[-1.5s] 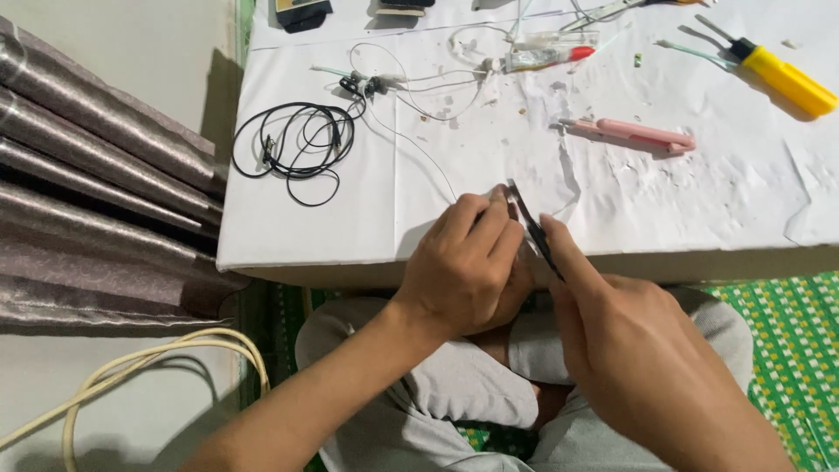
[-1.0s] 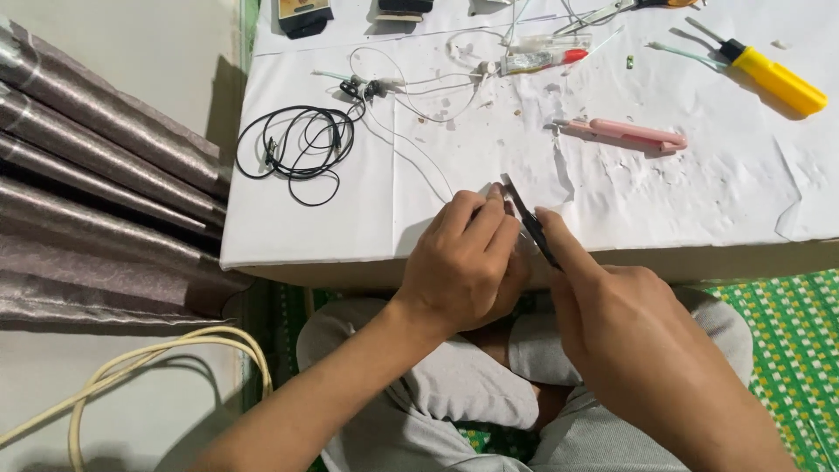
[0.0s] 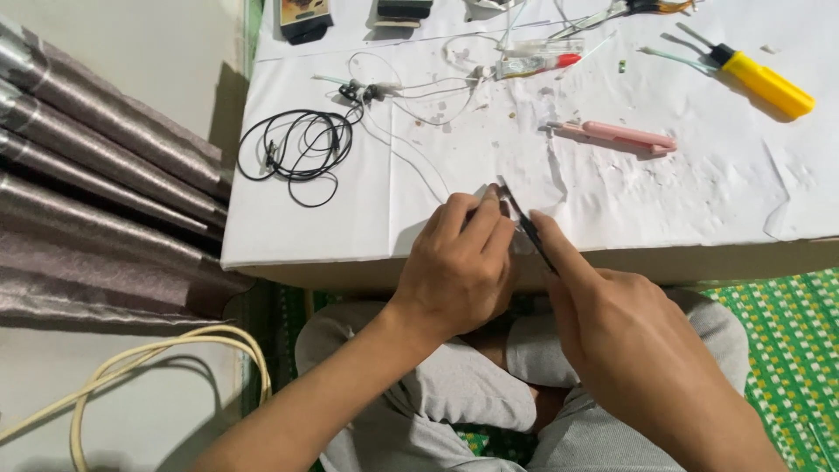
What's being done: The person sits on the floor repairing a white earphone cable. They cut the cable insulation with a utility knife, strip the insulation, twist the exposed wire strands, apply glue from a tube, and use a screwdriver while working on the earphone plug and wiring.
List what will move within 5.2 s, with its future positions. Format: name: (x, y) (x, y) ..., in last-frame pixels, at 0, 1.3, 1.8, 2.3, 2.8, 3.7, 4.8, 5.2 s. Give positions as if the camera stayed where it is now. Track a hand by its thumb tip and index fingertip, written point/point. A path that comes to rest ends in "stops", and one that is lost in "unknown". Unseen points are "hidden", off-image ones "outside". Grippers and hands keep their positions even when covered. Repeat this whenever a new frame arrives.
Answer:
yellow and black utility knife: (535, 236) (526, 214) (545, 236) (532, 230) (532, 229) (526, 223) (568, 269) (529, 245)
left hand: (506, 239)/(505, 222) (504, 230)/(498, 226) (503, 233)/(500, 213) (511, 233)/(506, 216) (511, 234)/(503, 216) (493, 220)/(491, 213) (513, 235)/(505, 197) (516, 236)/(509, 187)
right hand: (559, 291)/(547, 213) (556, 258)/(528, 194) (574, 292)/(556, 214) (558, 284)/(540, 209) (561, 280)/(531, 210) (545, 266)/(533, 197) (551, 306)/(541, 213) (554, 301)/(543, 217)

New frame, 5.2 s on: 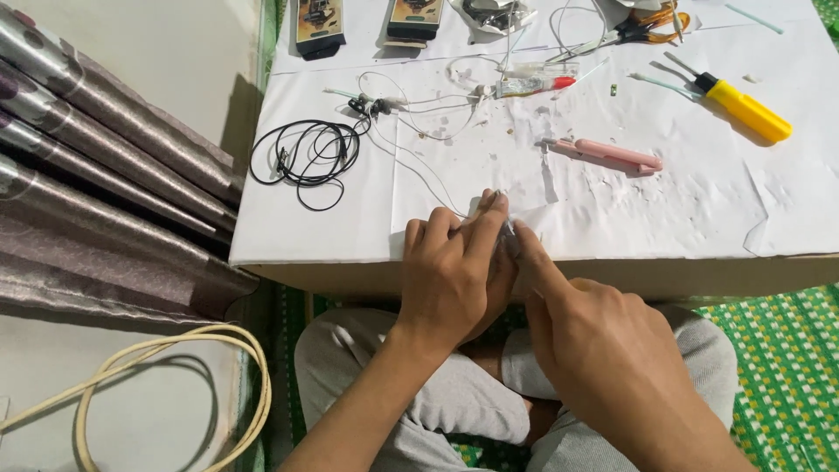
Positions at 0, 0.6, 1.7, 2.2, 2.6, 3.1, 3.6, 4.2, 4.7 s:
yellow and black utility knife: (516, 249) hidden (565, 309) (567, 314) (567, 318) (547, 297) (553, 262) (539, 263) (548, 250)
left hand: (506, 240)/(499, 194) (506, 237)/(501, 196) (505, 246)/(516, 194) (505, 252)/(523, 196) (503, 253)/(522, 199) (499, 259)/(507, 198) (495, 246)/(498, 195) (498, 241)/(496, 217) (506, 226)/(502, 203)
right hand: (539, 301)/(530, 224) (541, 307)/(526, 229) (705, 347)/(708, 375) unknown

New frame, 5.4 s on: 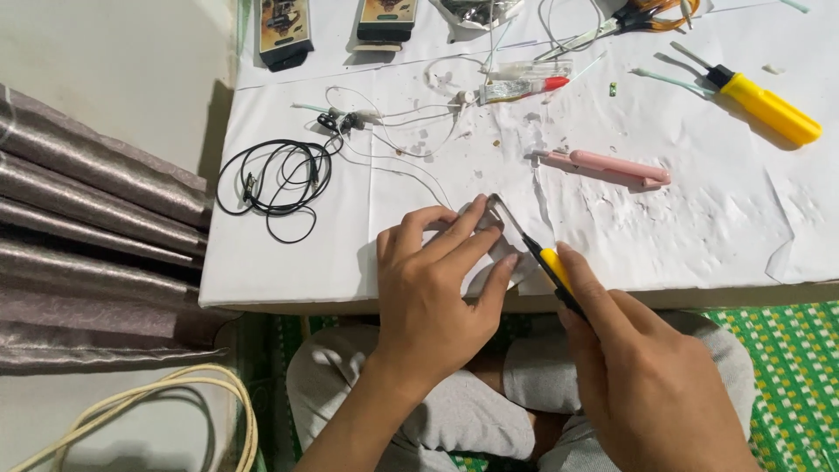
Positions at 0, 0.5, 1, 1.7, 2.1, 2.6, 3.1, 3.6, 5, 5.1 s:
yellow and black utility knife: (556, 273) (564, 250) (562, 256) (564, 276) (560, 273) (559, 259) (561, 249) (555, 234) (576, 215) (588, 213)
white earphone cable with earbuds: (413, 173) (417, 174) (416, 176) (421, 181) (424, 178) (428, 172) (432, 176) (424, 177) (404, 181) (406, 182)
left hand: (506, 263)/(498, 232) (543, 282)/(503, 232) (550, 277)/(501, 232) (535, 275)/(498, 225) (533, 271)/(504, 228) (515, 267)/(504, 235) (511, 266)/(504, 234) (514, 271)/(504, 235) (520, 263)/(507, 214) (522, 264)/(506, 215)
right hand: (579, 333)/(567, 249) (596, 297)/(582, 229) (595, 302)/(581, 233) (587, 332)/(575, 249) (582, 332)/(570, 251) (596, 319)/(575, 243) (601, 308)/(569, 238) (583, 276)/(554, 221) (609, 267)/(583, 197) (612, 262)/(593, 203)

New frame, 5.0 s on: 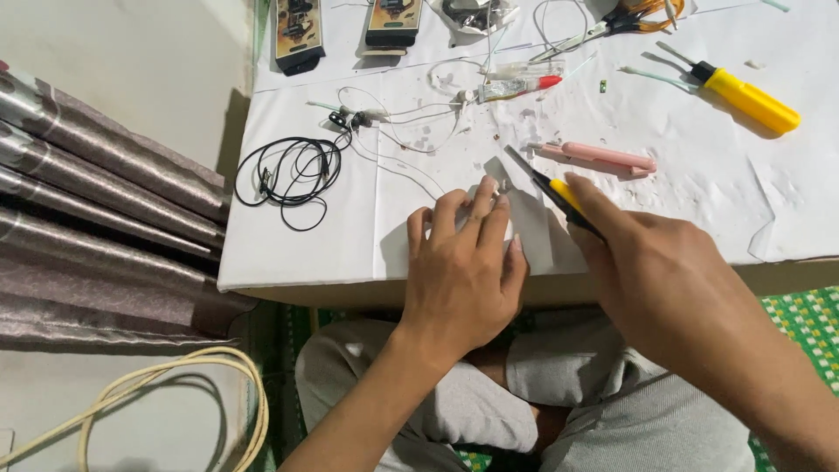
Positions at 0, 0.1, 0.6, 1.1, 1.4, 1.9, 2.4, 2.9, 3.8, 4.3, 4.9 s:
yellow and black utility knife: (565, 199) (576, 198) (607, 200) (594, 208) (590, 204) (626, 193) (622, 173) (634, 174) (650, 92) (598, 37) (581, 37)
white earphone cable with earbuds: (409, 170) (410, 171) (403, 175) (400, 157) (408, 161) (469, 176) (448, 174) (471, 207) (473, 186) (459, 28) (453, 51)
left hand: (515, 245)/(502, 201) (516, 245)/(501, 201) (503, 240)/(489, 212) (500, 205)/(503, 195) (507, 200)/(511, 188) (506, 204)/(503, 198) (498, 216)/(487, 192) (496, 216)/(478, 215) (473, 209)/(484, 195) (454, 52)/(459, 67) (449, 70)/(452, 76)
right hand: (595, 246)/(571, 184) (597, 241)/(580, 189) (625, 216)/(600, 210) (622, 214)/(592, 224) (634, 208)/(592, 207) (675, 212)/(620, 179) (650, 197)/(614, 203) (635, 190)/(615, 195) (633, 151)/(635, 111) (581, 50)/(595, 28) (559, 52)/(574, 40)

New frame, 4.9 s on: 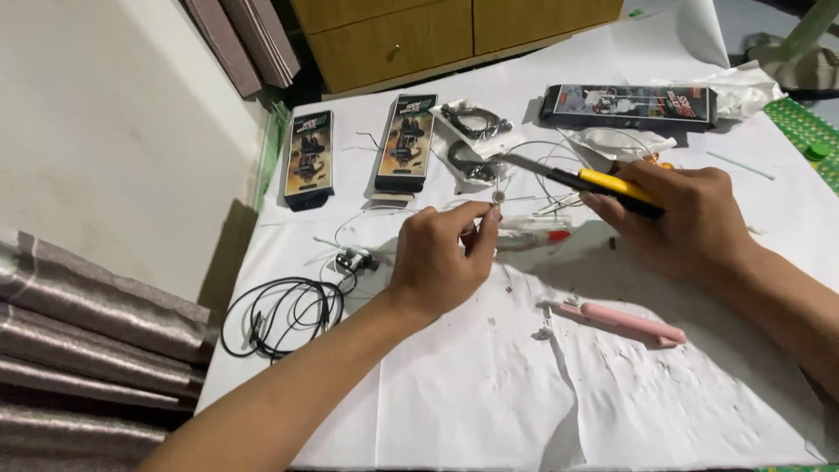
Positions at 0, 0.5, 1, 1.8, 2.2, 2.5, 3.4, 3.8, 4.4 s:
yellow and black utility knife: (606, 187) (606, 203) (623, 178) (598, 232) (622, 237) stops
white earphone cable with earbuds: (498, 199) (503, 207) (525, 219) (545, 255) (511, 224) (518, 237) (499, 247) (504, 244) (496, 263)
orange-handled scissors: (570, 201) (570, 201) (570, 201) (635, 196) (673, 193) (660, 182) (647, 180) stops
left hand: (493, 217)/(496, 222) (497, 217)/(500, 221) (514, 232)/(518, 237) (527, 263)/(525, 268) (500, 230)/(494, 249) (517, 247)/(498, 257) (483, 264)/(483, 271) (488, 253)/(480, 269) (485, 268)/(479, 282)
right hand: (596, 204)/(609, 195) (600, 212)/(618, 207) (616, 191)/(638, 195) (595, 235)/(620, 203) (722, 210)/(735, 168) (725, 201)/(741, 173) outside outside (800, 155)/(828, 187)

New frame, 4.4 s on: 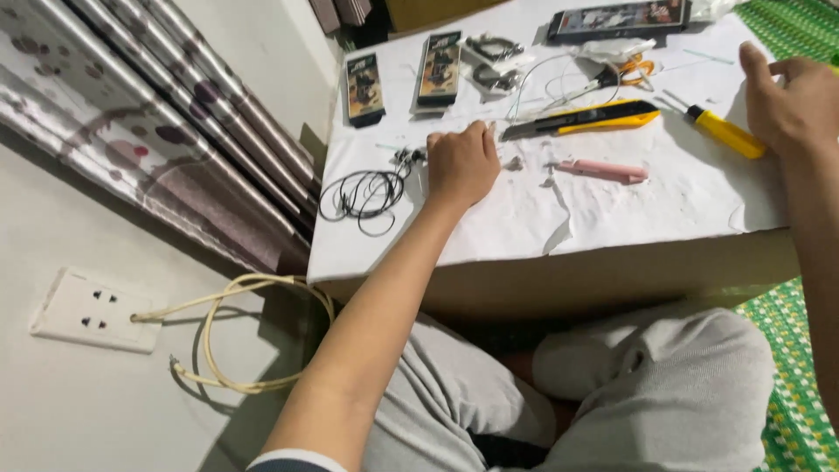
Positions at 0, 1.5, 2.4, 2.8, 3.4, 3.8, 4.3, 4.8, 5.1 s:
yellow and black utility knife: (590, 119) (590, 119) (616, 64) (638, 91) stops
white earphone cable with earbuds: (496, 128) (500, 115) (497, 118) (497, 118) (500, 125) (500, 159) (497, 156) (493, 161) (485, 153)
left hand: (488, 130)/(484, 145) (489, 128)/(484, 137) (495, 122)/(491, 134) (493, 124)/(489, 133) (501, 135)/(502, 142) (494, 168)/(493, 164) (491, 168)/(488, 164) (485, 169)/(487, 163) (475, 158)/(479, 156)
right hand: (749, 45)/(777, 74) (722, 68)/(731, 79) (604, 79)/(613, 57) (556, 114)/(553, 103) (540, 111)/(545, 101) (552, 98)/(542, 73) (558, 126)/(549, 104) (545, 162)/(528, 144) (557, 157)/(533, 148)

